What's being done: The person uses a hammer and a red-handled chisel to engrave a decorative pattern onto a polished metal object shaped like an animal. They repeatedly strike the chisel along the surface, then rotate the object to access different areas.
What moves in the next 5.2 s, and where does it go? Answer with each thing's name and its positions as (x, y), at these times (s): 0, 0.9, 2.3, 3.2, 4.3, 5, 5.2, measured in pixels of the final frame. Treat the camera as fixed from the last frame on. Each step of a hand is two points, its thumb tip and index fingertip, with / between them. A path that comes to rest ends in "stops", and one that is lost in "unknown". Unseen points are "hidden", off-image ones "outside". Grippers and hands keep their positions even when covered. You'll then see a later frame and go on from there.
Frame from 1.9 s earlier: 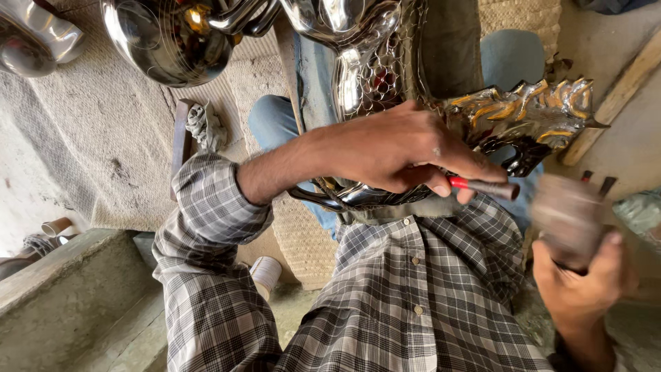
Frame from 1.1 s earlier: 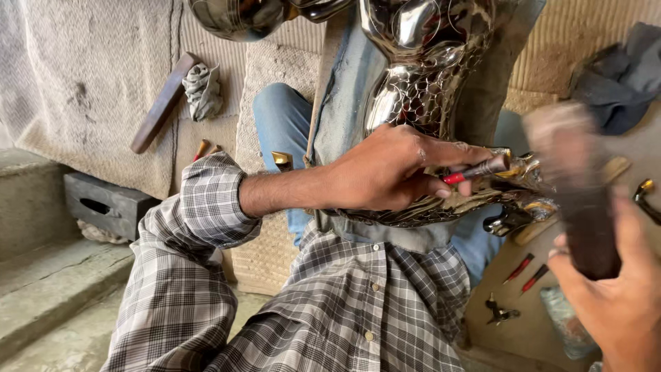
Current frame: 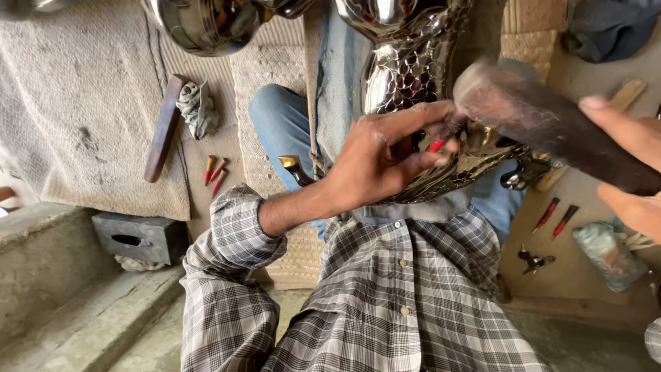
red-handled chisel: (446, 134) (483, 176) (475, 217) (482, 195) (473, 201) (467, 207) (473, 209)
dark wooden mallet bar with worn tip: (558, 129) (585, 262) (536, 236) (577, 236) (603, 235) (643, 284) (597, 256)
left hand: (442, 155)/(451, 100) (460, 188)/(510, 164) (443, 221)/(490, 228) (447, 200)/(504, 187) (442, 205)/(500, 198) (428, 218)/(493, 204) (442, 223)/(506, 210)
right hand: (586, 198)/(600, 186) (532, 244)/(641, 250) (510, 244)/(578, 250) (511, 240)/(584, 242) (518, 247)/(629, 236) (518, 252)/(630, 265) (507, 251)/(601, 251)

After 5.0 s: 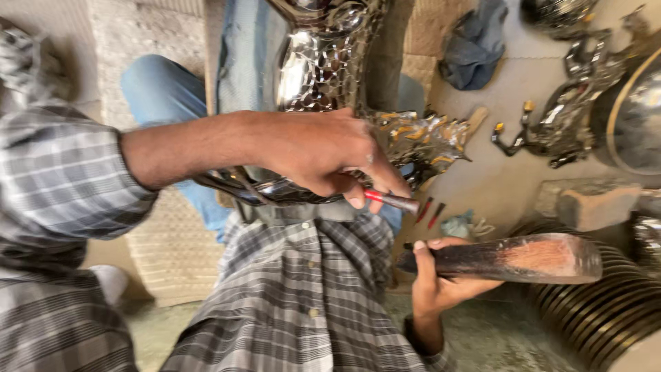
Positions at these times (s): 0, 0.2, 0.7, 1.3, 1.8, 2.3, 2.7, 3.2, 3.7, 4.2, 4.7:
red-handled chisel: (389, 199) (395, 201) (392, 206) (388, 213) (392, 162) (387, 155) (352, 126) (327, 137) (305, 144) (295, 128) (301, 134)
dark wooden mallet bar with worn tip: (506, 259) (477, 240) (480, 241) (492, 257) (486, 198) (516, 170) (530, 162) (518, 48) (407, 99) (406, 41) (406, 85)
left hand: (355, 210)/(410, 196) (368, 215)/(422, 201) (363, 213)/(415, 208) (361, 215)/(410, 216) (366, 179)/(406, 151) (364, 168)/(399, 136) (344, 152)/(354, 105) (328, 156)/(325, 114) (317, 154)/(300, 129) (316, 148)/(287, 106) (316, 150)/(295, 112)
right hand: (421, 242)/(498, 245) (413, 241)/(480, 235) (413, 244)/(472, 234) (428, 240)/(497, 242) (443, 223)/(508, 207) (461, 199)/(496, 181) (494, 168)/(505, 169) (476, 133)/(463, 80) (476, 137)/(421, 94) (471, 73)/(437, 8) (473, 110)/(415, 41)

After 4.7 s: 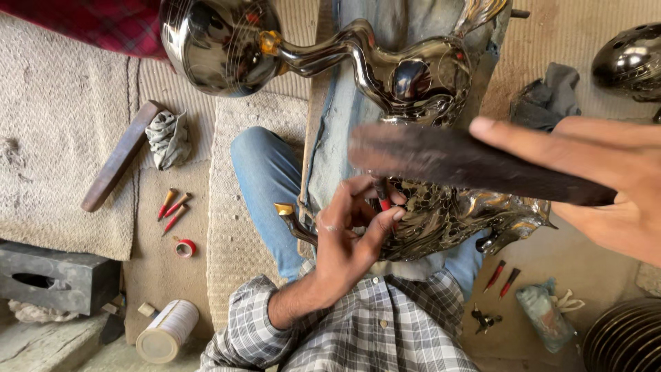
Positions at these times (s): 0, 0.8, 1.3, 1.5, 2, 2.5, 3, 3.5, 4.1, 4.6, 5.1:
red-handled chisel: (383, 197) (432, 196) (434, 203) (425, 201) (394, 190) (374, 194) (372, 193) (367, 201) (369, 185) (410, 189) (414, 212)
dark wooden mallet bar with worn tip: (480, 163) (527, 179) (531, 199) (518, 191) (507, 136) (469, 132) (486, 112) (486, 101) (516, 96) (514, 146) (519, 213)
left hand: (395, 211)/(380, 179) (417, 216)/(445, 182) (414, 217)/(440, 190) (406, 212)/(428, 188) (391, 204)/(393, 167) (386, 208)/(376, 179) (381, 209)/(373, 172) (379, 213)/(364, 190) (383, 201)/(366, 165) (405, 215)/(414, 176) (402, 226)/(426, 199)
right hand: (544, 189)/(492, 133) (564, 225)/(567, 168) (564, 245)/(570, 213) (554, 226)/(557, 183) (550, 188)/(513, 154) (533, 180)/(486, 137) (536, 145)/(495, 111) (538, 150)/(483, 113) (532, 153)/(479, 107) (547, 193)/(518, 140) (536, 226)/(552, 173)

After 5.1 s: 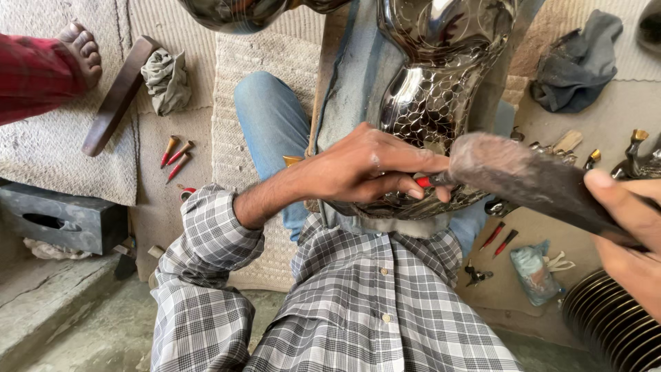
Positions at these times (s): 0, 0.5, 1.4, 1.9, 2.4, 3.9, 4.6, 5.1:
red-handled chisel: (434, 181) (401, 154) (275, 145) (317, 85) (395, 162) (462, 130) (436, 143) (438, 138)
dark wooden mallet bar with worn tip: (547, 186) (627, 240) (592, 232) (544, 217) (563, 243) (555, 133) (572, 102) (577, 108)
polished metal horse statue: (426, 105) (426, 105) (451, 138) (415, 128) (421, 108) stops
left hand: (419, 195)/(450, 166) (406, 176)/(409, 142) (294, 131)/(255, 126) (319, 89)/(320, 74) (408, 166)/(419, 144) (437, 155)/(473, 103) (431, 159)/(438, 118) (438, 155)/(447, 118)
right hand: (564, 201)/(596, 142) (560, 222)/outside (539, 219)/(586, 204) (482, 232)/(506, 219) (505, 223)/(545, 217) (579, 187)/(604, 124) (607, 166)/(647, 86) (612, 170)/(616, 90)

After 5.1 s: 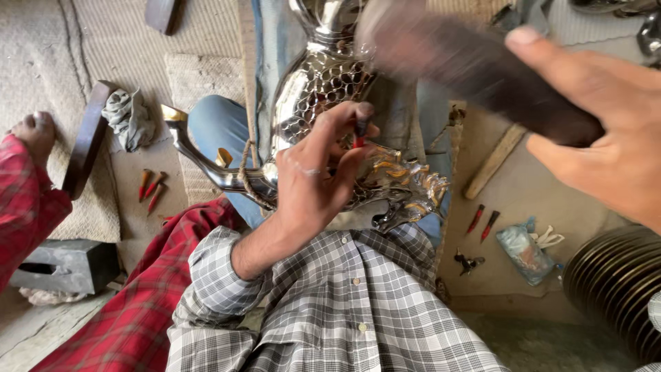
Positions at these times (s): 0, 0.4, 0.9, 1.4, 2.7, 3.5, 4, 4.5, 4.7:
red-handled chisel: (360, 128) (376, 137) (413, 150) (419, 158) (415, 145) (393, 135) (366, 148) (368, 160) (366, 165)
dark wooden mallet bar with worn tip: (480, 74) (465, 116) (566, 110) (486, 155) (571, 170) (506, 115) (551, 83) (566, 92) (463, 143)
left hand: (367, 145)/(360, 107) (370, 157)/(379, 110) (388, 167)/(426, 131) (402, 173)/(439, 138) (394, 164)/(430, 117) (373, 156)/(396, 109) (368, 159)/(367, 125) (364, 166)/(361, 147) (369, 167)/(364, 147)
right hand: (531, 129)/(502, 51) (509, 161)/(495, 85) (513, 182)/(575, 112) (498, 199)/(523, 157) (496, 197)/(568, 150) (504, 178)/(530, 102) (544, 153)/(572, 97) (554, 152)/(577, 81) (550, 160)/(508, 121)

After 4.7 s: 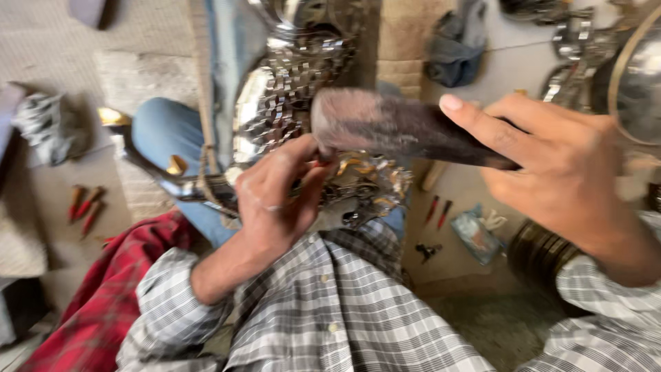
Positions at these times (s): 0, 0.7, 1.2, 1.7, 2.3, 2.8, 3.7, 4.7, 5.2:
red-handled chisel: (321, 158) (321, 150) (344, 149) (372, 150) (358, 131) (367, 142) (314, 133) (301, 147) (310, 148)
dark wooden mallet bar with worn tip: (413, 129) (476, 91) (422, 139) (483, 139) (431, 158) (510, 141) (412, 114) (494, 71) (545, 120)
left hand: (325, 159)/(317, 139) (327, 155)/(322, 127) (332, 164)/(356, 130) (345, 170)/(385, 133) (343, 153)/(378, 118) (339, 166)/(377, 124) (313, 151)/(312, 110) (308, 161)/(295, 127) (312, 163)/(304, 127)
right hand: (491, 140)/(450, 103) (492, 156)/(555, 91) (455, 176)/(457, 127) (441, 187)/(475, 144) (426, 206)/(447, 147) (439, 182)/(493, 140) (463, 137)/(433, 86) (494, 123)/(527, 43) (485, 151)/(495, 145)

